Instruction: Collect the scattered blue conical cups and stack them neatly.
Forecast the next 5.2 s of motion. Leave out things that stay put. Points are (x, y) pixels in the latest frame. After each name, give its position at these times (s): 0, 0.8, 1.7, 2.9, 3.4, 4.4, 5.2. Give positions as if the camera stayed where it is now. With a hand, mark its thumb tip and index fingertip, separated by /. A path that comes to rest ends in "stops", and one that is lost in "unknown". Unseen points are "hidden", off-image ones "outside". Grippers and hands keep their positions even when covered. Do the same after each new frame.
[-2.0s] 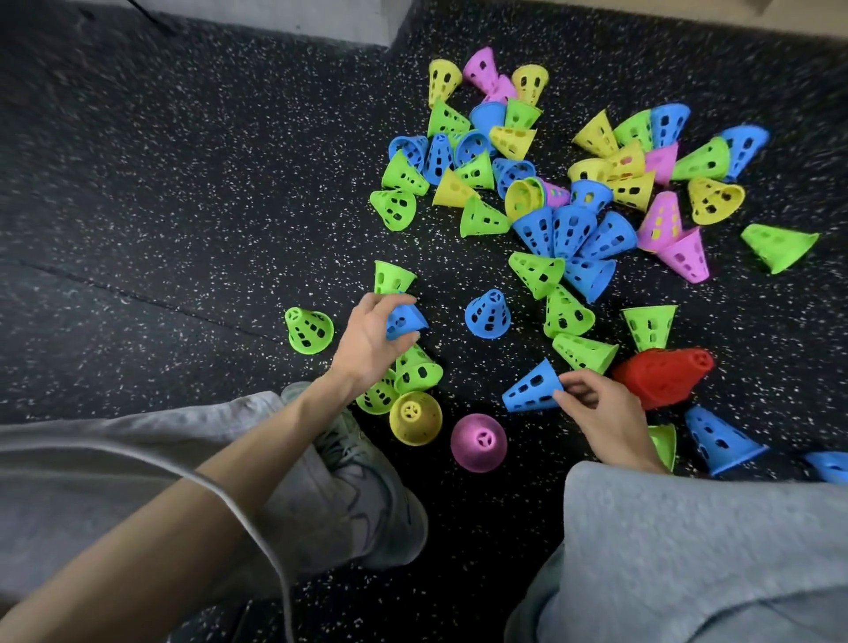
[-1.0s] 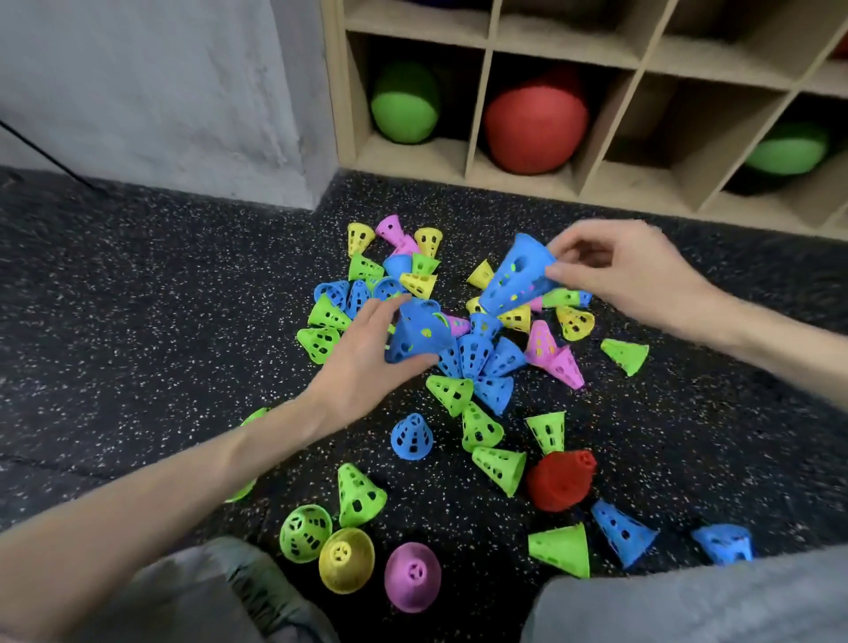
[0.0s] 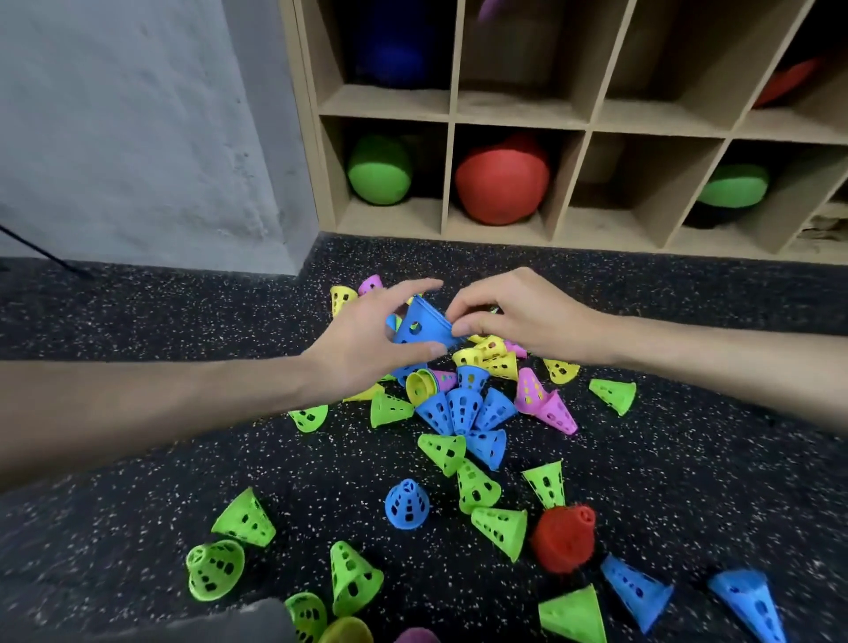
blue cone cup stack: (424, 329) (418, 415) (357, 473) (387, 488) (419, 476) (417, 483) (413, 471)
blue perforated cone cup: (407, 504) (407, 504) (403, 506) (394, 477) hidden hidden hidden
blue perforated cone cup: (488, 447) (488, 447) (488, 447) (488, 447) (488, 447) (437, 456) hidden
left hand: (442, 347)/(443, 279) (428, 415)/(404, 377) (367, 474)/(343, 442) (400, 495)/(374, 454) (432, 486)/(411, 444) (430, 494)/(409, 449) (420, 478)/(404, 438)
right hand: (451, 328)/(447, 330) (506, 435)/(493, 426) (397, 493)/(401, 470) (394, 467)/(380, 464) (482, 416)/(468, 410) (448, 457)/(438, 438) (430, 457)/(417, 450)

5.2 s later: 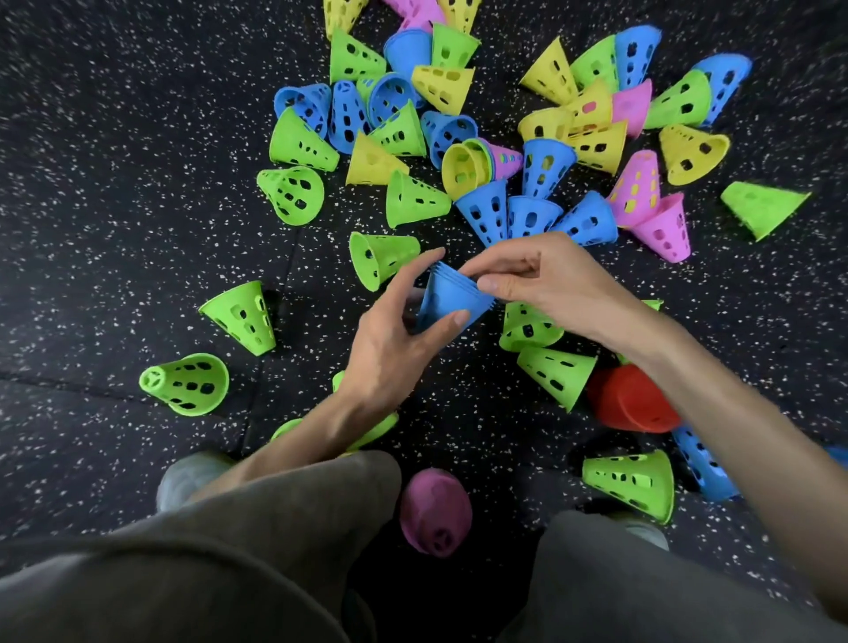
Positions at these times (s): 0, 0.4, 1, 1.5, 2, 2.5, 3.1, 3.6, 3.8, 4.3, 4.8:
blue cone cup stack: (450, 300) (468, 290) (468, 296) (474, 261) (473, 265) (484, 206) (511, 194) (514, 222) (502, 232) (512, 175) (501, 186)
blue perforated cone cup: (533, 217) (533, 217) (533, 217) (529, 200) (498, 202) hidden hidden hidden hidden hidden hidden
blue perforated cone cup: (588, 220) (588, 220) (588, 220) (588, 220) (588, 220) (588, 220) (563, 216) (549, 243) (545, 212) (505, 158) hidden
left hand: (461, 311)/(440, 249) (476, 299)/(459, 240) (477, 305)/(456, 253) (485, 270)/(466, 210) (481, 277)/(464, 218) (501, 220)/(471, 136) (519, 209)/(511, 139) (520, 232)/(512, 167) (508, 240)/(498, 172) (520, 186)/(513, 103) (510, 196)/(488, 115)
right hand: (478, 283)/(460, 271) (536, 217)/(516, 212) (547, 213)/(527, 197) (549, 202)/(538, 184) (518, 215)/(503, 198) (518, 187)/(495, 171) (605, 171)/(590, 152) (590, 211)/(581, 188) (599, 184)/(590, 159) (567, 132)/(549, 100) (532, 162)/(516, 139)

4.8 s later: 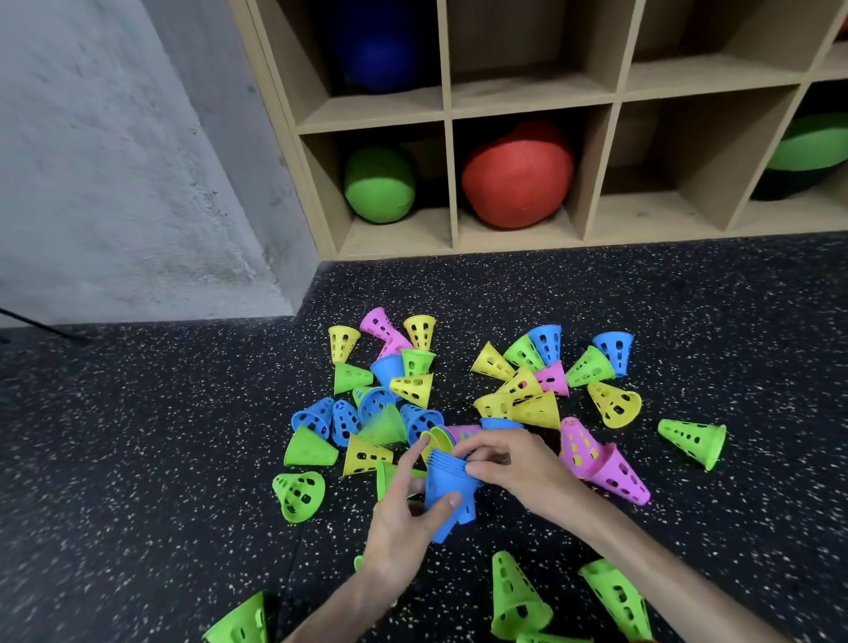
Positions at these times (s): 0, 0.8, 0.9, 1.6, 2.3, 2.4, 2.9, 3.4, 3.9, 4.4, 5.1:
blue cone cup stack: (449, 487) (439, 490) (439, 496) (430, 517) (454, 487) (461, 490) (472, 482) (463, 489) (466, 497) (452, 507) (449, 499)
blue perforated cone cup: (468, 512) (468, 512) (468, 512) (464, 521) (508, 439) (508, 439) hidden hidden hidden hidden hidden
blue perforated cone cup: (501, 424) (501, 424) (501, 424) (501, 424) (501, 424) (501, 424) (501, 424) (501, 424) (501, 448) (488, 465) hidden
left hand: (457, 494)/(430, 436) (447, 496)/(423, 443) (447, 502)/(424, 448) (437, 523)/(421, 467) (460, 493)/(444, 438) (467, 496)/(452, 439) (477, 493)/(459, 438) (468, 496)/(450, 435) (471, 502)/(454, 444) (458, 513)/(439, 455) (452, 509)/(433, 456)
right hand: (467, 466)/(449, 455) (488, 458)/(468, 454) (484, 469)/(464, 459) (473, 496)/(471, 495) (524, 425)/(521, 422) (526, 426)/(523, 423) (500, 460)/(493, 456) (502, 458)/(488, 456) (521, 455)/(506, 426) (503, 448)/(499, 451) (468, 490)/(462, 476)

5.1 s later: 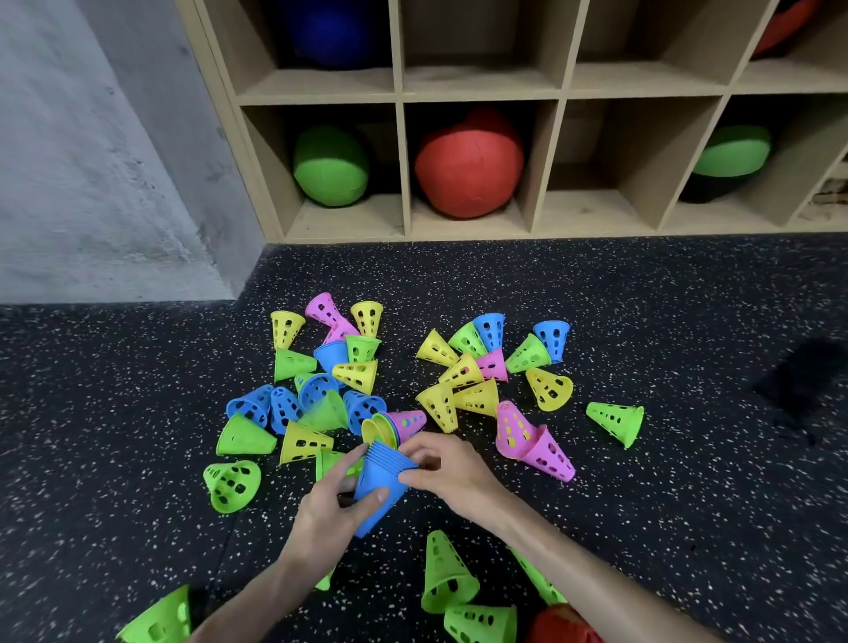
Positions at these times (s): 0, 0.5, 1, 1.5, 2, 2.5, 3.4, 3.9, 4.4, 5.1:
blue cone cup stack: (383, 483) (414, 433) (436, 423) (448, 427) (456, 407) (462, 406) (597, 549) (620, 597) (613, 602) (643, 592)
blue perforated cone cup: (363, 410) (363, 410) (363, 410) (367, 405) (366, 399) (426, 427) hidden hidden hidden hidden
left hand: (385, 492)/(369, 441) (379, 456)/(384, 416) (383, 417)/(377, 394) (371, 420)/(359, 400) (387, 421)/(361, 386) (454, 446)/(434, 388) (617, 593)/(612, 488) outside/(639, 534) outside/(637, 539) outside/(659, 516)
right hand: (401, 473)/(396, 459) (444, 429)/(437, 419) (464, 417)/(457, 401) (477, 421)/(471, 406) (487, 409)/(483, 391) (486, 415)/(480, 395) (687, 577)/(678, 550) outside outside/(725, 603) (708, 601)/(728, 524)

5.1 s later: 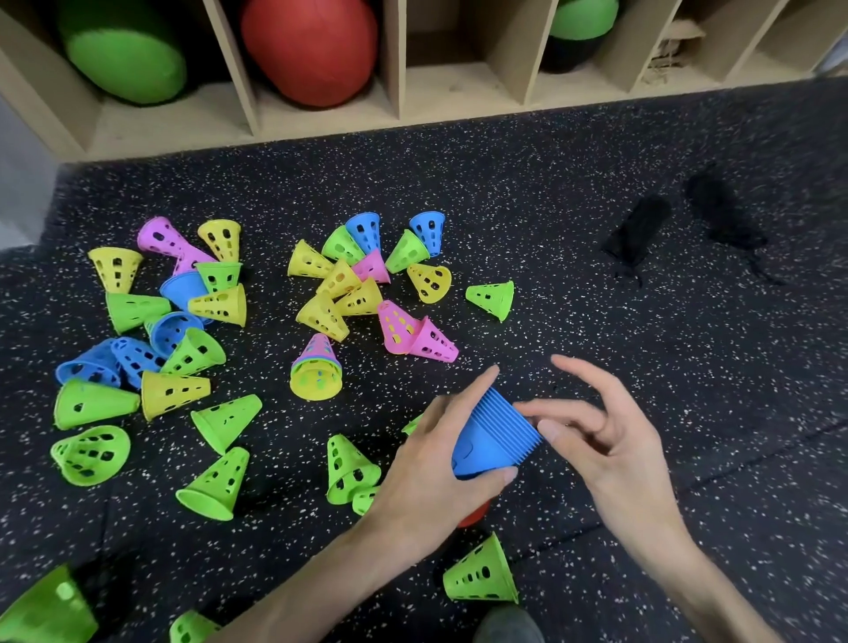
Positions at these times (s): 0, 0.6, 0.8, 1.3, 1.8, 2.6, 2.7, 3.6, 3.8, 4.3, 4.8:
blue cone cup stack: (493, 434) (562, 451) (575, 464) (560, 459) (485, 410) (390, 367) (384, 365) (380, 342) (376, 347) (351, 343) (333, 321)
blue perforated cone cup: (643, 479) (643, 479) (637, 477) (609, 405) (507, 377) hidden hidden hidden hidden hidden hidden
blue perforated cone cup: (427, 231) (427, 231) (427, 231) (427, 231) (427, 231) (427, 231) (427, 231) (421, 228) (430, 249) (380, 248) (336, 296)
left hand: (513, 469)/(501, 369) (580, 487)/(574, 390) (592, 501)/(585, 404) (579, 495)/(566, 397) (522, 443)/(456, 350) (418, 386)/(378, 320) (412, 382)/(368, 320) (402, 359)/(368, 306) (398, 364)/(364, 311) (373, 357)/(333, 308) (356, 331)/(296, 282)
right hand: (542, 425)/(554, 360) (615, 462)/(607, 429) (613, 481)/(606, 441) (631, 392)/(616, 413) (520, 376)/(516, 404) (429, 270)/(422, 260) (419, 259)/(413, 250) (432, 235)/(425, 212) (442, 240)/(430, 232) (394, 228)/(390, 234) (347, 292)/(338, 297)

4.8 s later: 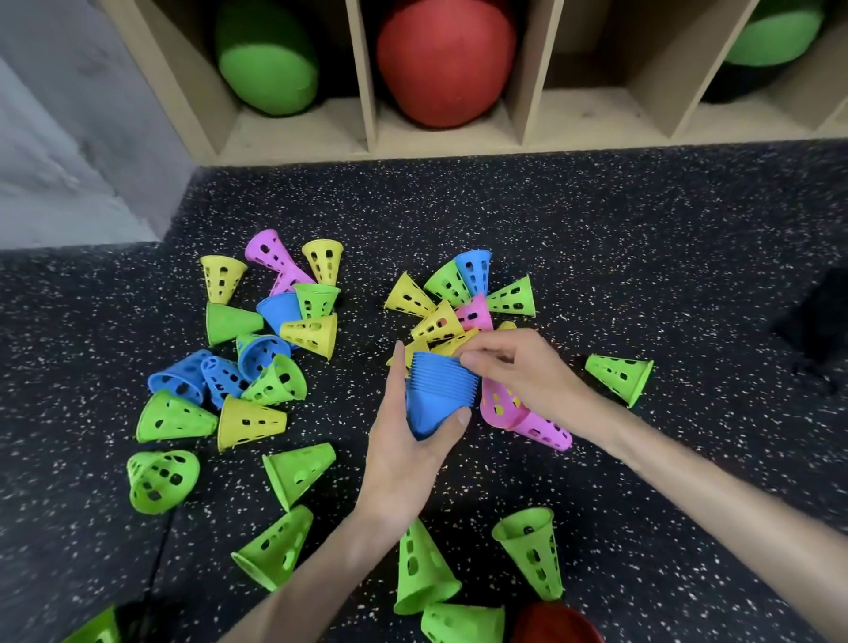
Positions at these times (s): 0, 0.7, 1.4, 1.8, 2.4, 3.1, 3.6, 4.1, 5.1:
blue cone cup stack: (439, 392) (473, 330) (542, 312) (539, 312) (552, 298) (423, 316) (375, 381) (353, 387) (342, 367)
blue perforated cone cup: (473, 270) (473, 270) (473, 270) (483, 278) (474, 267) (364, 381) hidden hidden hidden
left hand: (464, 411)/(403, 338) (491, 355)/(453, 297) (488, 274)/(483, 238) (472, 271)/(483, 250) (472, 244)/(483, 238) (364, 343)/(377, 345) (360, 376)/(357, 359) (335, 378)/(337, 356) (289, 333)/(270, 287)
right hand: (461, 359)/(448, 364) (478, 347)/(480, 331) (546, 311)/(556, 303) (544, 310)/(554, 302) (558, 295)/(565, 288) (428, 323)/(436, 311) (380, 385)/(380, 368) (361, 408)/(371, 365) (356, 377)/(359, 349)

